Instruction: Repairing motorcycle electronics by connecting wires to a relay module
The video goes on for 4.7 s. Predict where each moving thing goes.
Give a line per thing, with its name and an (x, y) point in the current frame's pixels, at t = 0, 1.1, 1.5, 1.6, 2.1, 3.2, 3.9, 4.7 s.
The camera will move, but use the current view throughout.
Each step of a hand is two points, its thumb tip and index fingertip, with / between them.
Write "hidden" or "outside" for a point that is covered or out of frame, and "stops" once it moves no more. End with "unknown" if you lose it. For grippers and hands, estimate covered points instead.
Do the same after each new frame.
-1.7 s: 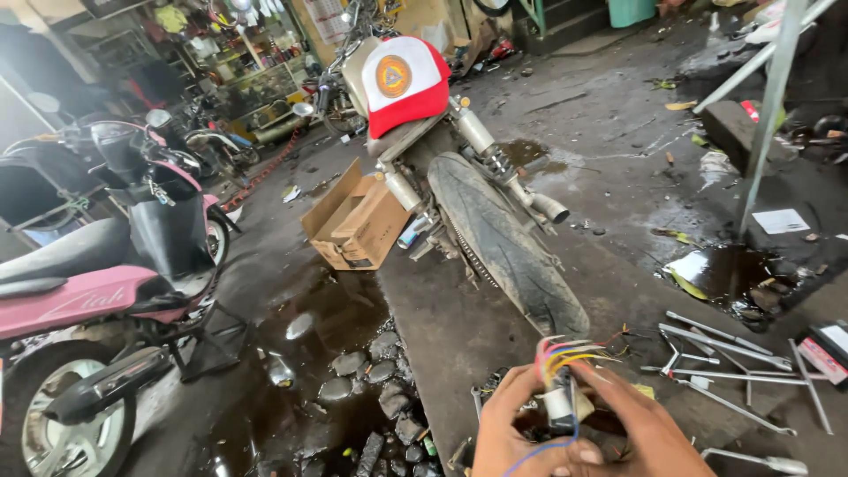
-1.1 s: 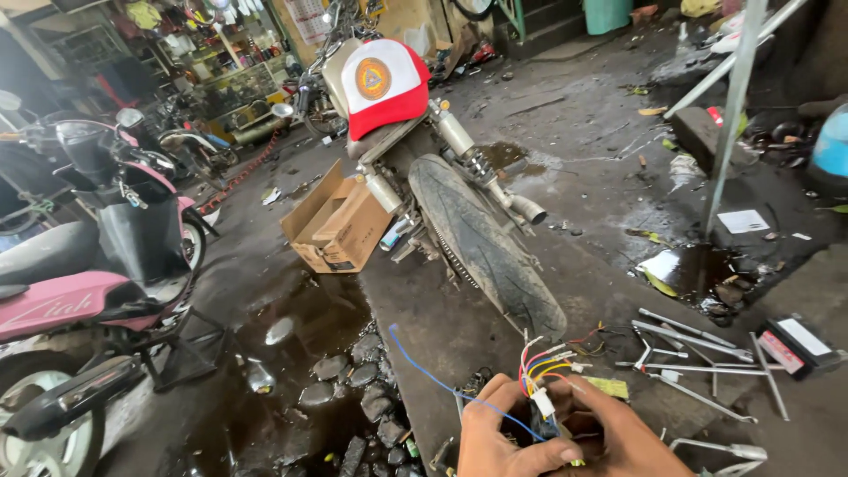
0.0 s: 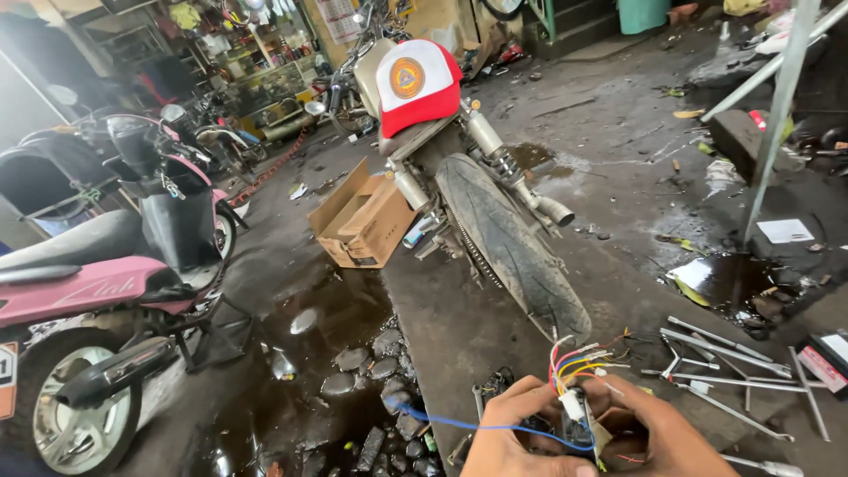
green relay circuit board with coloured wires: (576, 421) hidden hidden hidden (569, 400) (576, 435) (585, 440) (593, 440)

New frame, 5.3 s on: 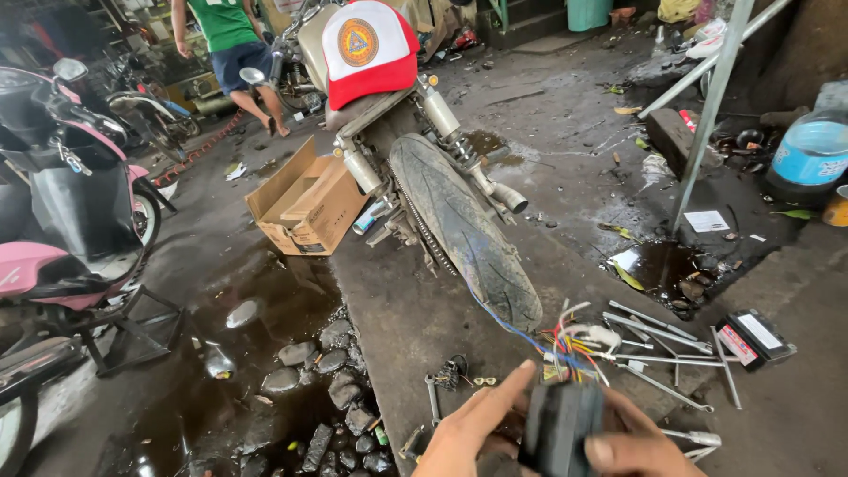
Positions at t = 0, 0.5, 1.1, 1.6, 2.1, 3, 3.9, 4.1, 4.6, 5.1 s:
green relay circuit board with coloured wires: (563, 421) (537, 421) (544, 417) (547, 422) (543, 413) (549, 442) (535, 440) (539, 444) (546, 451) (521, 448)
black plastic module case: (562, 427) (533, 426) (538, 422) (543, 428) (537, 417) (546, 447) (537, 444) (538, 449) (545, 453) (519, 447)
black module lid with pale adhesive pad: (586, 427) (548, 428) (556, 423) (562, 429) (563, 420) (575, 448) (564, 454) (569, 456) (574, 463) (543, 459)
left hand: (547, 467)/(536, 365) (544, 468)/(547, 380) (546, 458)/(554, 405) (531, 446)/(564, 414) (535, 443)/(525, 377) (542, 425)/(559, 414) (520, 459)/(533, 405) (530, 458)/(535, 415) (528, 459)/(553, 422) (483, 449)/(519, 424)
right hand: (590, 448)/(553, 391) (546, 408)/(545, 404) (554, 421)/(550, 409) (571, 428)/(543, 398) (532, 458)/(530, 364) (591, 452)/(566, 430) (592, 456)/(547, 401) (591, 467)/(554, 404) (588, 473)/(566, 411) (578, 455)/(553, 408)

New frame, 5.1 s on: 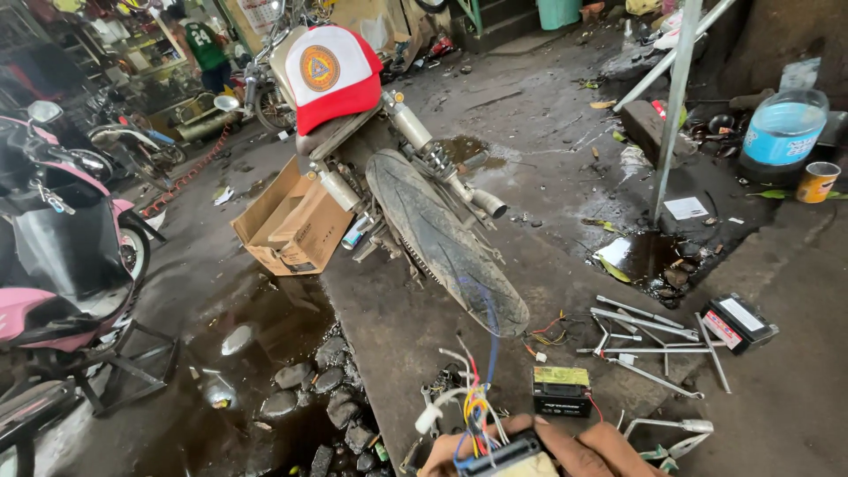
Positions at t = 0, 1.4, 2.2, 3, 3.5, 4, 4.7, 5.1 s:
green relay circuit board with coloured wires: (501, 460) (515, 413) (513, 415) (523, 411) (541, 420) (566, 418) (556, 399) (556, 390)
black plastic module case: (498, 458) (528, 414) (527, 418) (529, 412) (553, 420) (590, 406) (568, 393) (560, 383)
black module lid with pale adhesive pad: (522, 469) (505, 422) (504, 420) (512, 414) (529, 422) (508, 436) (492, 413) (442, 393)
left hand: (465, 464)/(499, 435) (528, 465)/(508, 425) (519, 455)/(503, 434) (537, 450)/(514, 368) (550, 455)/(532, 377) (512, 457)/(513, 396) (487, 422)/(488, 376) (436, 397)/(443, 376)
right hand: (556, 462)/(527, 417) (531, 444)/(527, 399) (536, 436)/(532, 385) outside/(513, 370) (540, 463)/(522, 380) (604, 443)/(549, 371) (585, 423)/(548, 350) (585, 417)/(553, 344)

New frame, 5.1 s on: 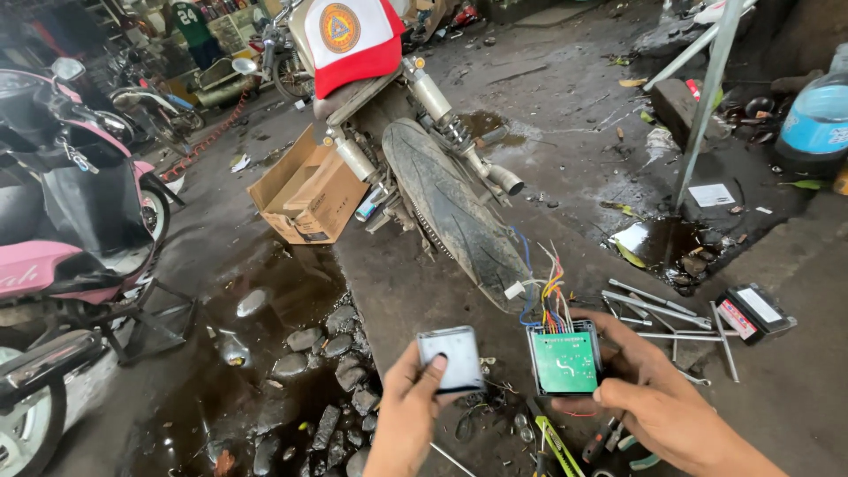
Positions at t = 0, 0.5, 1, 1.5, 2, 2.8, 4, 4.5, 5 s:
green relay circuit board with coloured wires: (564, 362) (557, 379) (561, 379) (562, 382) (539, 404) (540, 413) (495, 400) (503, 408) (492, 397)
black plastic module case: (568, 355) (567, 371) (573, 367) (583, 365) (565, 394) (576, 409) (588, 385) (611, 424) (625, 447)
left hand: (444, 362)/(452, 343) (443, 392)/(442, 388) (451, 330)/(449, 338) (594, 412)/(534, 367) (576, 418)/(516, 393) (563, 435)/(537, 389) (467, 403)/(515, 376) (475, 403)/(524, 379) (462, 385)/(509, 379)
right hand: (591, 389)/(565, 318) (588, 398)/(556, 327) (598, 399)/(558, 329) (600, 410)/(555, 336) (567, 428)/(533, 359) (591, 437)/(534, 362) (581, 388)/(568, 355) (631, 469)/(608, 446) (625, 431)/(623, 420)

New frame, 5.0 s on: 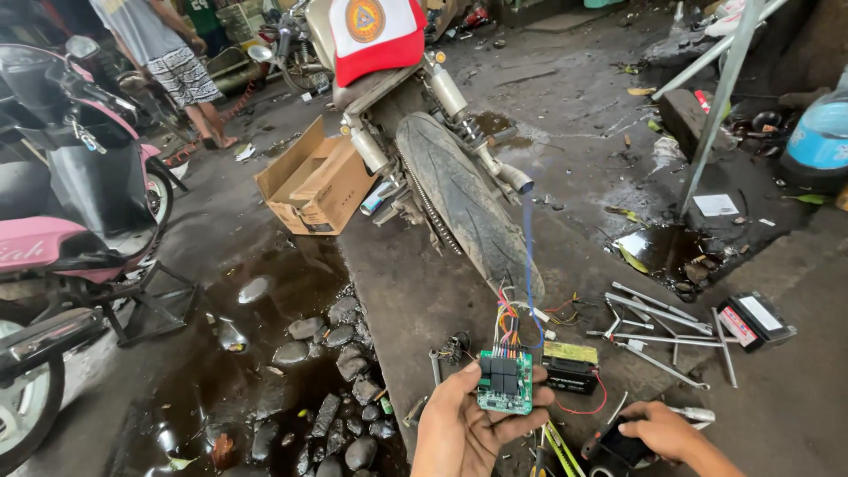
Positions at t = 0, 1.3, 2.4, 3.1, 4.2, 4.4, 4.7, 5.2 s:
green relay circuit board with coloured wires: (505, 380) (478, 375) (517, 391) (536, 408) stops
black plastic module case: (623, 443) (647, 409) hidden hidden hidden hidden hidden hidden
left hand: (476, 367)/(522, 364) (470, 364)/(491, 359) (478, 374)/(540, 378) (476, 384)/(560, 379) (484, 387)/(556, 379) (481, 383)/(554, 377) (486, 389)/(558, 379) (488, 393)/(553, 379)
right hand: (624, 428)/(621, 417) (677, 422)/(651, 382) (588, 349)/(568, 333) (601, 395)/(577, 378) (602, 409)/(582, 389) (597, 408)/(581, 381) stops

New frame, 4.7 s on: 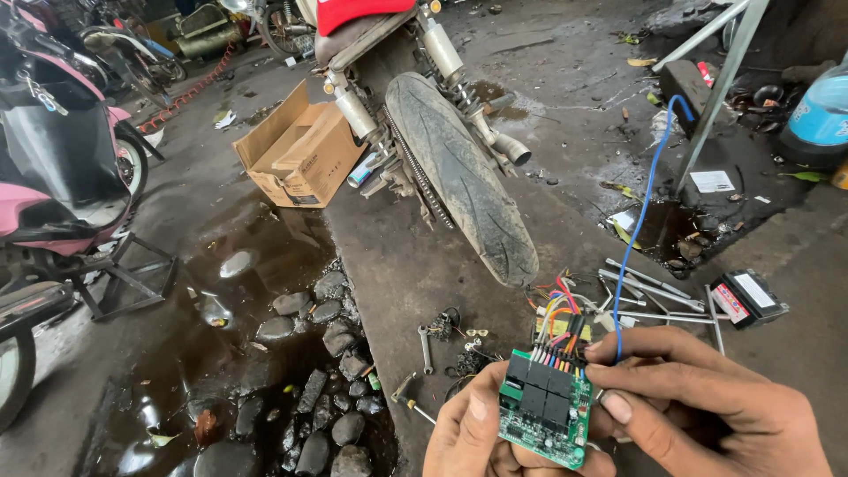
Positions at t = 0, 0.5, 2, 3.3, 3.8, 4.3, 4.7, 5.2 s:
green relay circuit board with coloured wires: (545, 408) (543, 409) (523, 398) (532, 395) (531, 386) (518, 392) (527, 401) (524, 400)
left hand: (486, 389)/(566, 374) (489, 393)/(560, 374) (462, 366)/(531, 375) (513, 420)/(517, 348) (484, 392)/(506, 346) (465, 350)/(547, 358) (482, 361)/(570, 359) (476, 360)/(557, 360)
right hand: (610, 407)/(590, 375) (606, 406)/(585, 375) (599, 424)/(579, 397) (579, 443)/(579, 412) (604, 416)/(591, 400) (562, 415)/(544, 378) (566, 402)/(541, 395) (582, 432)/(536, 413)

